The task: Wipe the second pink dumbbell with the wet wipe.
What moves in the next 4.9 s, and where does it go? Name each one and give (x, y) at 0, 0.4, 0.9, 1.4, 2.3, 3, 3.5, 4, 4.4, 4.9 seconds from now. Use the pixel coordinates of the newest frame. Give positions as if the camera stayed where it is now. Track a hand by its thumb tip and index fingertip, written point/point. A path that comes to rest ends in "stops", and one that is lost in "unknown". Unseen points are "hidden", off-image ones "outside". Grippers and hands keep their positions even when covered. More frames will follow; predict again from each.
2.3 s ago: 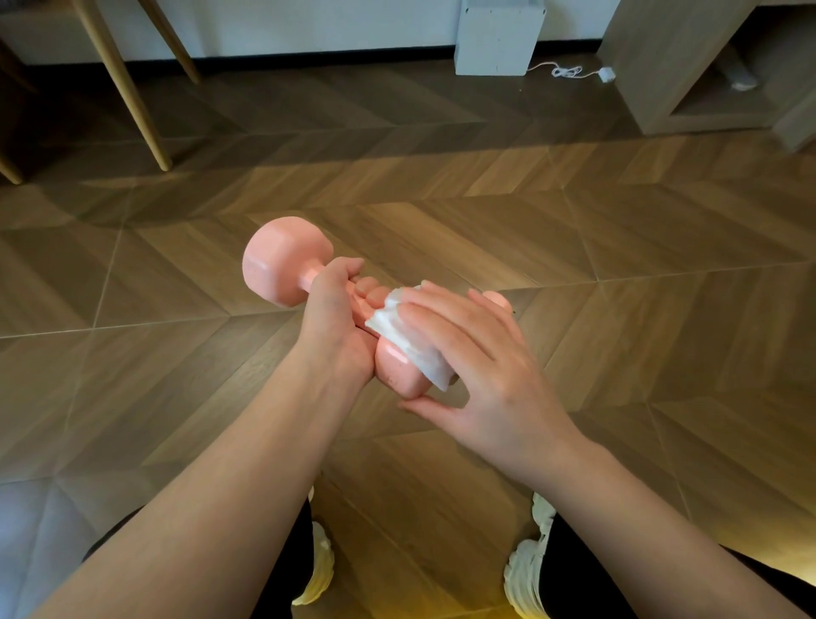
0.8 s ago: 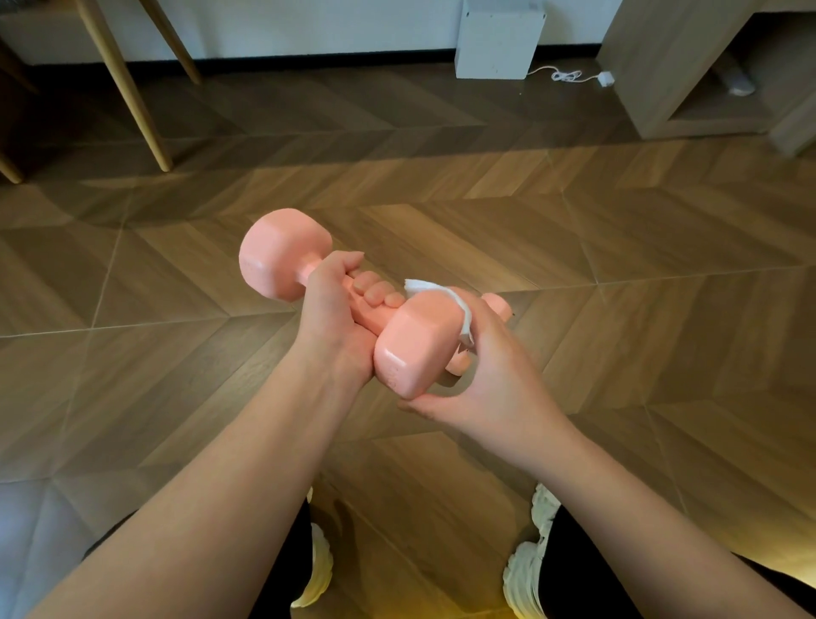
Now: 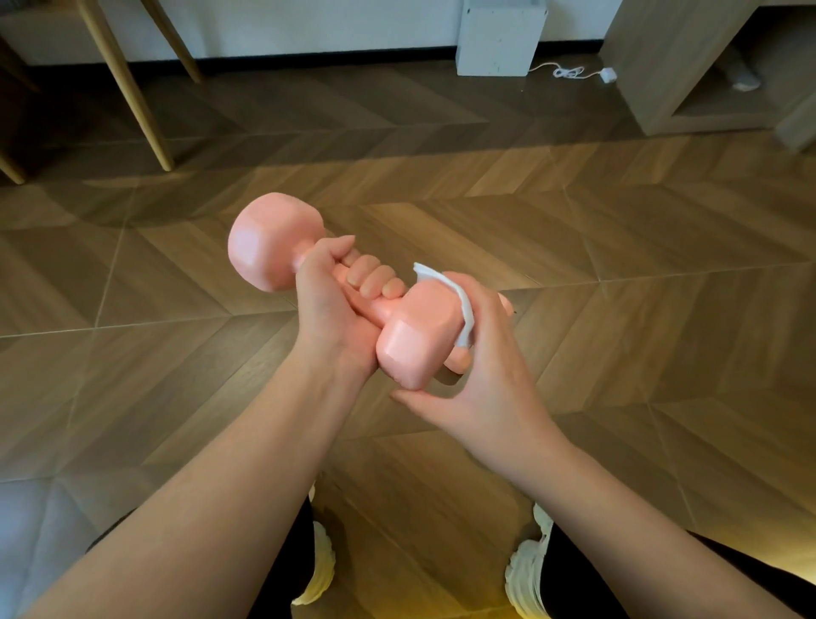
pink dumbbell: (347, 288) (352, 308) (344, 303) (347, 298) (344, 296) (342, 293) (348, 306) (343, 295) stops
white wet wipe: (455, 294) (419, 328) (408, 329) (446, 306) (448, 306) (448, 306) (427, 322) (439, 319) (443, 316) (413, 311)
right hand: (392, 388)/(428, 274) (417, 384)/(415, 297) (395, 383)/(406, 297) (388, 394)/(412, 279) (392, 394)/(420, 280) (393, 391)/(420, 278) (428, 382)/(419, 289) (391, 376)/(418, 280) (387, 386)/(420, 280) (396, 384)/(419, 286)

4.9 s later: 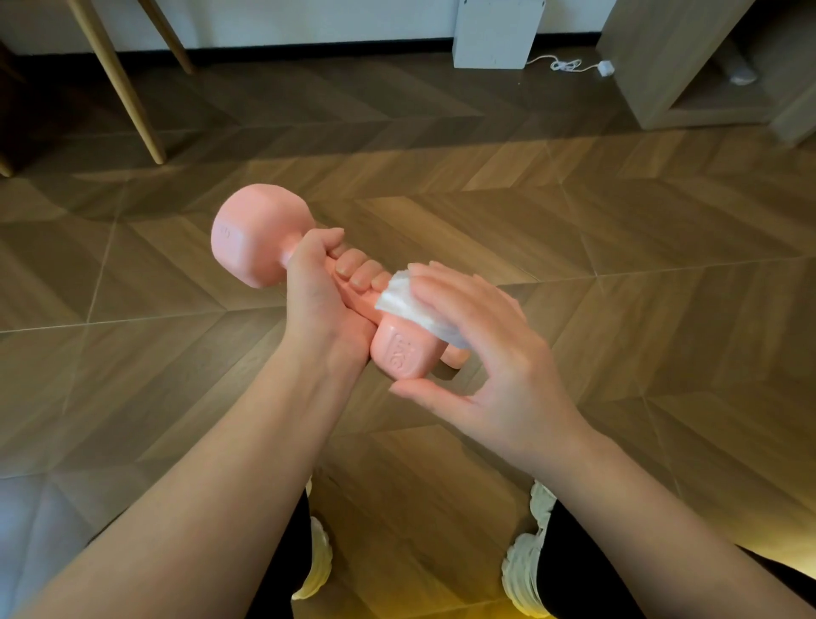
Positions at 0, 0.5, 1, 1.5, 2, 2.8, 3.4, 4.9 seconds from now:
white wet wipe: (411, 305) (449, 301) (402, 305) (430, 305) (413, 308) (452, 286) (407, 321) (454, 284)
right hand: (393, 379)/(416, 280) (391, 380)/(416, 270) (408, 365)/(410, 292) (391, 388)/(418, 275) (398, 365)/(412, 281) (393, 386)/(421, 280) (394, 365)/(410, 288) (384, 376)/(414, 270)

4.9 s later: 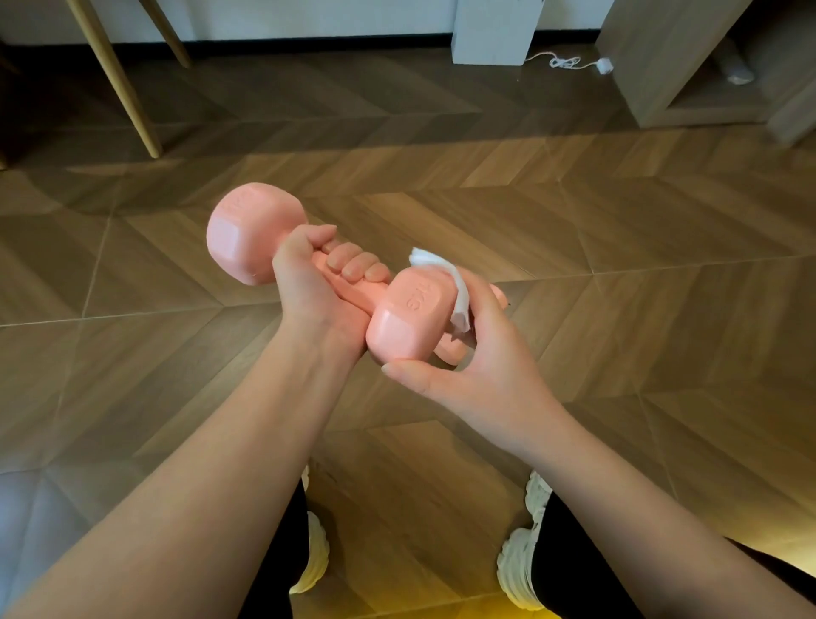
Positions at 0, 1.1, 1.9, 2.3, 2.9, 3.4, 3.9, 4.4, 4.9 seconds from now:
pink dumbbell: (334, 276) (338, 276) (337, 274) (339, 268) (361, 282) (355, 291) (367, 310) (376, 314) (380, 316)
white wet wipe: (453, 279) (447, 287) (424, 269) (436, 275) (428, 360) (431, 355) (425, 372) stops
left hand: (342, 233)/(322, 261) (343, 219)/(325, 255) (346, 220)/(326, 252) (349, 220)/(331, 249) (403, 246)/(373, 274) (391, 251)/(360, 276) (401, 258)/(386, 280) (414, 275)/(394, 280) (414, 278)/(398, 285)
right hand: (383, 371)/(413, 265) (396, 378)/(413, 272) (379, 408)/(413, 265) (383, 390)/(419, 272) (406, 403)/(397, 336) (394, 416)/(402, 341) (402, 421)/(412, 365) (399, 418)/(423, 371) (392, 410)/(428, 373)

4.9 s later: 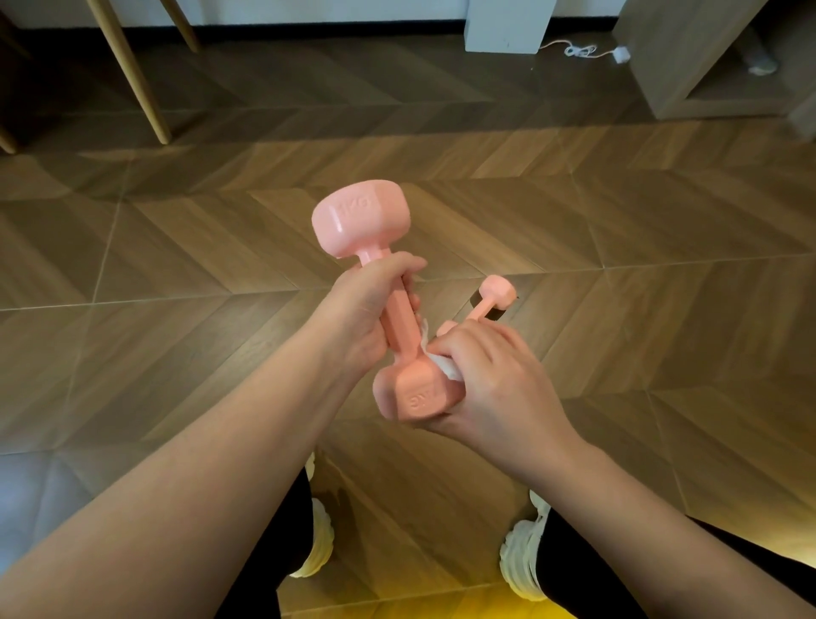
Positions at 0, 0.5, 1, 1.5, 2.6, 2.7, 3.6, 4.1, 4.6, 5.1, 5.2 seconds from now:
pink dumbbell: (391, 304) (393, 298) (388, 303) (388, 296) (386, 286) (392, 285) (390, 279) (403, 280) (405, 281) (403, 283) (398, 279)
white wet wipe: (441, 361) (441, 351) (436, 350) (441, 353) (440, 357) (442, 354) (439, 350) (445, 347) (445, 339) (442, 344) (441, 346)
left hand: (426, 266)/(411, 273) (427, 259)/(410, 266) (425, 263)/(410, 275) (420, 263)/(407, 269) (428, 239)/(402, 265) (437, 239)/(407, 266) (431, 228)/(405, 257) (443, 236)/(426, 257) (443, 244)/(428, 252) (453, 245)/(430, 258) (443, 236)/(419, 260)
right hand: (402, 399)/(439, 362) (406, 406)/(433, 347) (405, 419)/(423, 345) (414, 403)/(429, 347) (418, 407)/(429, 349) (414, 413)/(429, 351) (415, 391)/(432, 345) (426, 388)/(443, 345) (442, 389)/(448, 345) (434, 395)/(443, 350) (436, 394)/(437, 345)

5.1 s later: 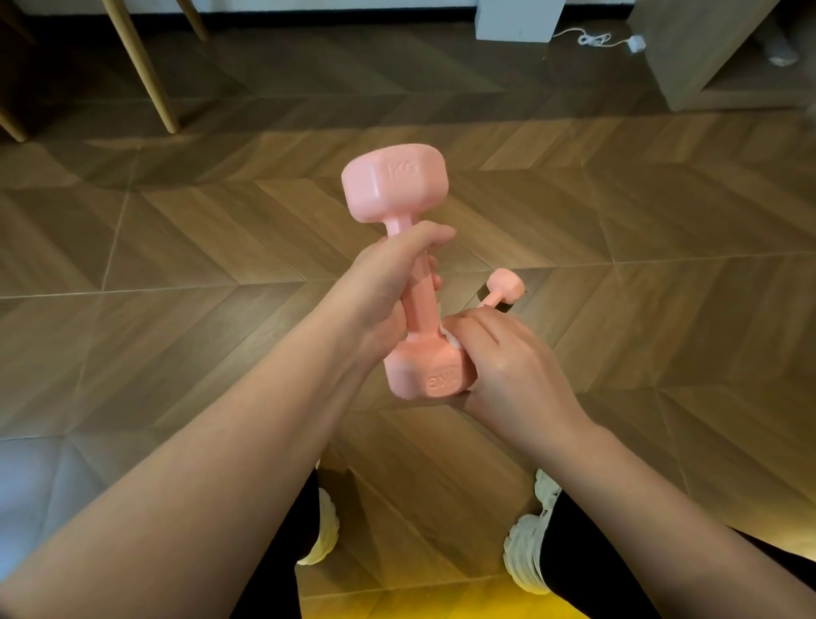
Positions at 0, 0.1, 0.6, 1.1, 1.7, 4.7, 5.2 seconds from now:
pink dumbbell: (413, 274) (407, 270) (411, 271) (424, 258) (420, 276) hidden (426, 338)
white wet wipe: (450, 337) (449, 339) (444, 334) (456, 328) (450, 340) (474, 288) (509, 257)
right hand: (441, 388)/(451, 343) (444, 387)/(446, 338) (437, 394)/(447, 335) (452, 377)/(454, 324) (438, 379)/(453, 346) (495, 309)/(469, 266) (528, 281)/(501, 298)

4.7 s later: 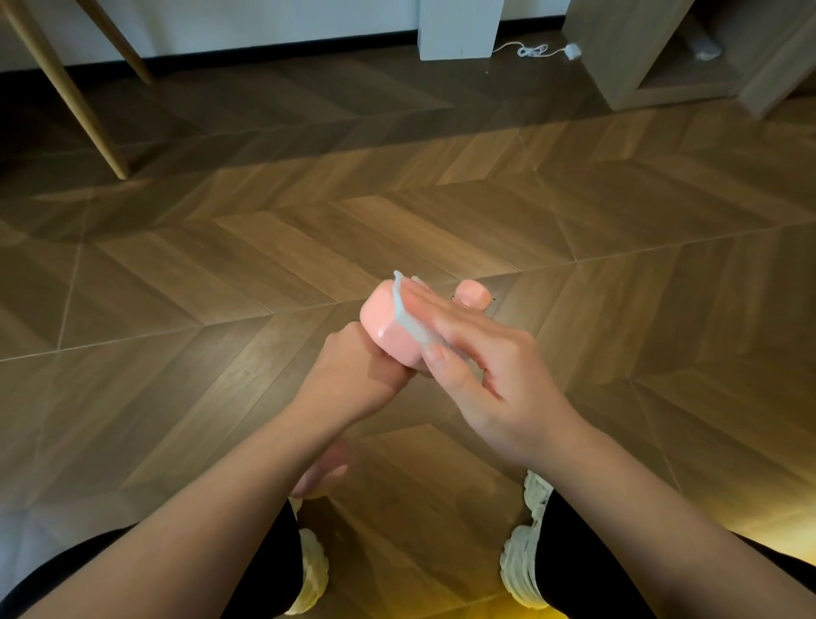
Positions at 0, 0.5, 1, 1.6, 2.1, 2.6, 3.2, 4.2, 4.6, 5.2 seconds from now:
pink dumbbell: hidden (377, 369) (361, 378) (377, 390) (370, 396) (390, 375) (382, 353) (357, 370) (356, 362) (375, 286)
white wet wipe: (409, 316) (439, 283) (410, 316) (436, 292) (426, 307) (444, 280) (468, 293) (443, 309) (451, 319) (488, 284)
right hand: (429, 337)/(405, 294) (461, 304)/(435, 325) (436, 332)/(407, 296) (451, 309)/(433, 347) (452, 320)/(419, 298) (480, 289)/(435, 316) (490, 299)/(446, 294) (425, 362)/(423, 309) (419, 385)/(422, 343) (441, 320)/(440, 307)

